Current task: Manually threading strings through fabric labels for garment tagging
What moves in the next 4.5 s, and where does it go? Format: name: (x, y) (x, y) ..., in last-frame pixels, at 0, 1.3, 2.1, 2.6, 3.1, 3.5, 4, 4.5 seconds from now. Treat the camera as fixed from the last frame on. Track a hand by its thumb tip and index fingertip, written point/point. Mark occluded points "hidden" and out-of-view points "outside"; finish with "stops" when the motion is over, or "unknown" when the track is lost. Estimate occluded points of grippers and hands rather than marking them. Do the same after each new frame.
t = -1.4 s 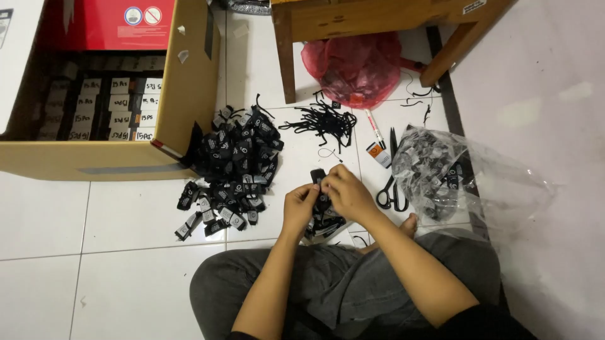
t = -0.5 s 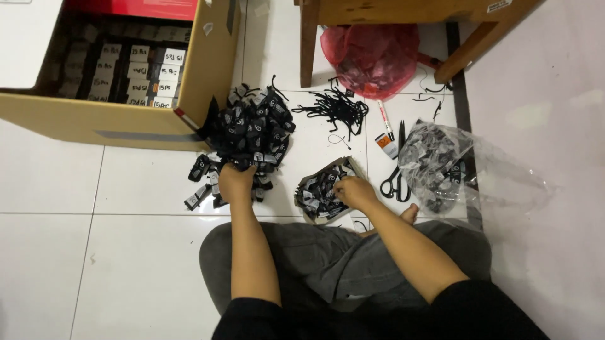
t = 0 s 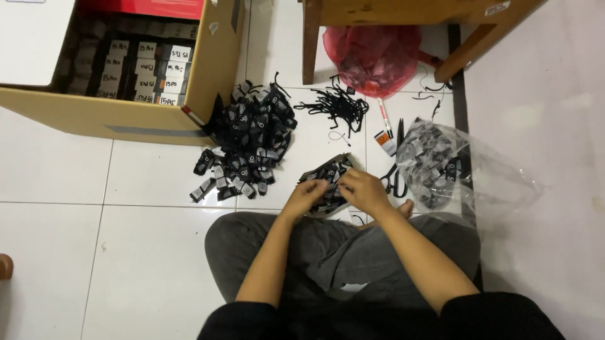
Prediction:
stack of black fabric labels: hidden (311, 181) (319, 189) (326, 185) stops
left hand: (327, 183)/(328, 183) (310, 177)/(308, 177) (322, 189)/(319, 188) (325, 184)/(323, 183) (329, 188)/(326, 186) (329, 188)/(326, 186) (332, 190)/(329, 187) (327, 184)/(323, 182)
right hand: (340, 187)/(340, 185) (337, 190)/(332, 177) (342, 191)/(350, 183) (338, 180)/(343, 187) (338, 182)/(342, 169) (335, 183)/(340, 178) (334, 185)/(337, 183) (335, 185)/(333, 185)

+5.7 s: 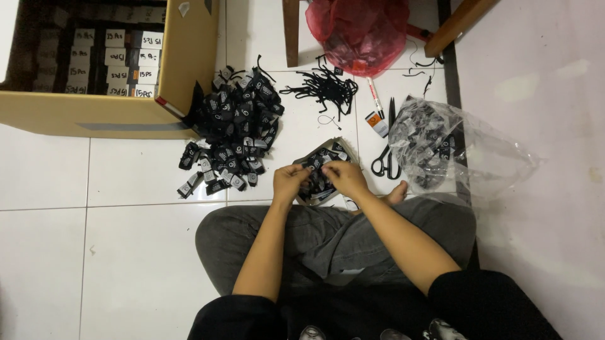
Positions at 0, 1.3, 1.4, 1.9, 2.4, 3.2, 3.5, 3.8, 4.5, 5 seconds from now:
left hand: (312, 171)/(309, 169) (319, 179)/(316, 178) (318, 180)/(316, 179) (315, 176)/(314, 174) (314, 172)/(314, 171) (312, 169)/(312, 167) (311, 169)/(312, 166) (313, 170)/(311, 166) (317, 171)/(314, 170) (319, 175)/(315, 171)

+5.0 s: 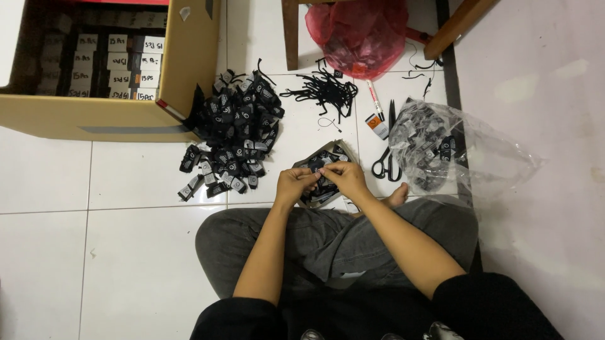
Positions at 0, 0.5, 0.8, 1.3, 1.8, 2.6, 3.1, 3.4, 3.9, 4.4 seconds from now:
small tray of fabric labels: (324, 174) (324, 174) (331, 178) stops
left hand: (319, 177)/(315, 172) (307, 170)/(304, 167) (307, 170)/(305, 167) (308, 170)/(305, 168) (308, 171)/(306, 169) (313, 174)/(311, 174) (314, 175)/(312, 173) (318, 176)/(315, 175) (318, 177)/(316, 175) (311, 171)/(309, 172)
right hand: (321, 171)/(320, 168) (325, 196)/(325, 190) (330, 201)/(329, 197) (326, 204)/(325, 198) (337, 168)/(336, 161) (329, 175)/(332, 170) (324, 172)/(324, 169) (323, 171)/(326, 170) (323, 174)/(326, 175) (330, 193)/(330, 188)

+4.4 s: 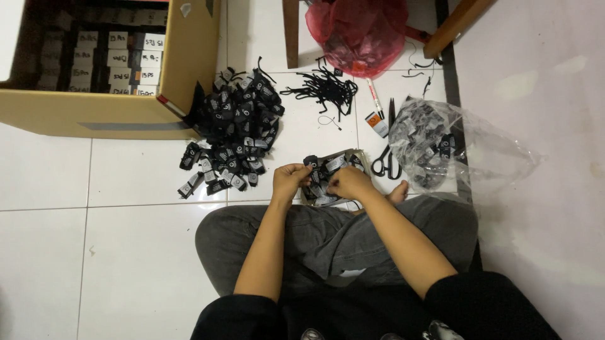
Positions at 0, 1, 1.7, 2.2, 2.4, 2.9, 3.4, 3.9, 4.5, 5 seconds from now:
left hand: (311, 168)/(309, 169) (318, 174)/(315, 172) (310, 169)/(308, 169) (314, 172)/(313, 172) (315, 172)/(314, 171) (324, 175)/(321, 174) (314, 170)/(313, 168) stops
right hand: (330, 190)/(329, 186) (323, 172)/(325, 169) (332, 193)/(331, 192) (325, 178)/(321, 174) (321, 172)/(318, 165) (326, 171)/(324, 156) (324, 180)/(321, 164) (326, 167)/(330, 171) (334, 161)/(328, 154) (329, 165)/(334, 153)

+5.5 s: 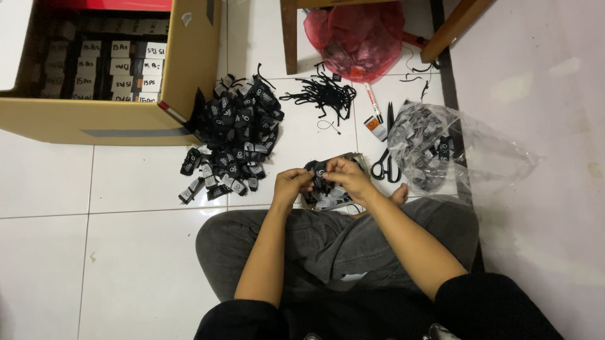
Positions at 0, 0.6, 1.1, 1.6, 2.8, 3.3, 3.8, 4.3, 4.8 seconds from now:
right hand: (322, 174)/(328, 170) (320, 175)/(325, 173) (320, 173)/(325, 167) (322, 173)/(323, 170) (337, 156)/(329, 166) (324, 175)/(326, 169) (317, 175)/(320, 178) (321, 174)/(326, 180) (319, 179)/(325, 170)

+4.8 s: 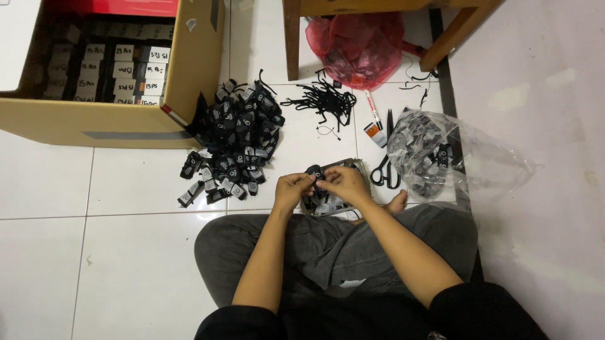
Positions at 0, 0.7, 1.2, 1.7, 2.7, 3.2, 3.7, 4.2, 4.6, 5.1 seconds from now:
left hand: (314, 178)/(314, 178) (318, 181)/(315, 179) (315, 178)/(312, 175) (314, 176)/(310, 174) (314, 177)/(310, 175) (314, 177)/(310, 176) (322, 183)/(317, 179) (320, 172)/(322, 171) (324, 180)/(326, 177) (323, 178)/(324, 172)
right hand: (319, 184)/(325, 175) (319, 178)/(322, 176) (326, 171)/(324, 169) (321, 176)/(318, 174) (327, 174)/(326, 165) (325, 182)/(328, 172) (319, 177)/(322, 175) (323, 170)/(325, 169) (324, 182)/(327, 174) (321, 183)/(323, 172)

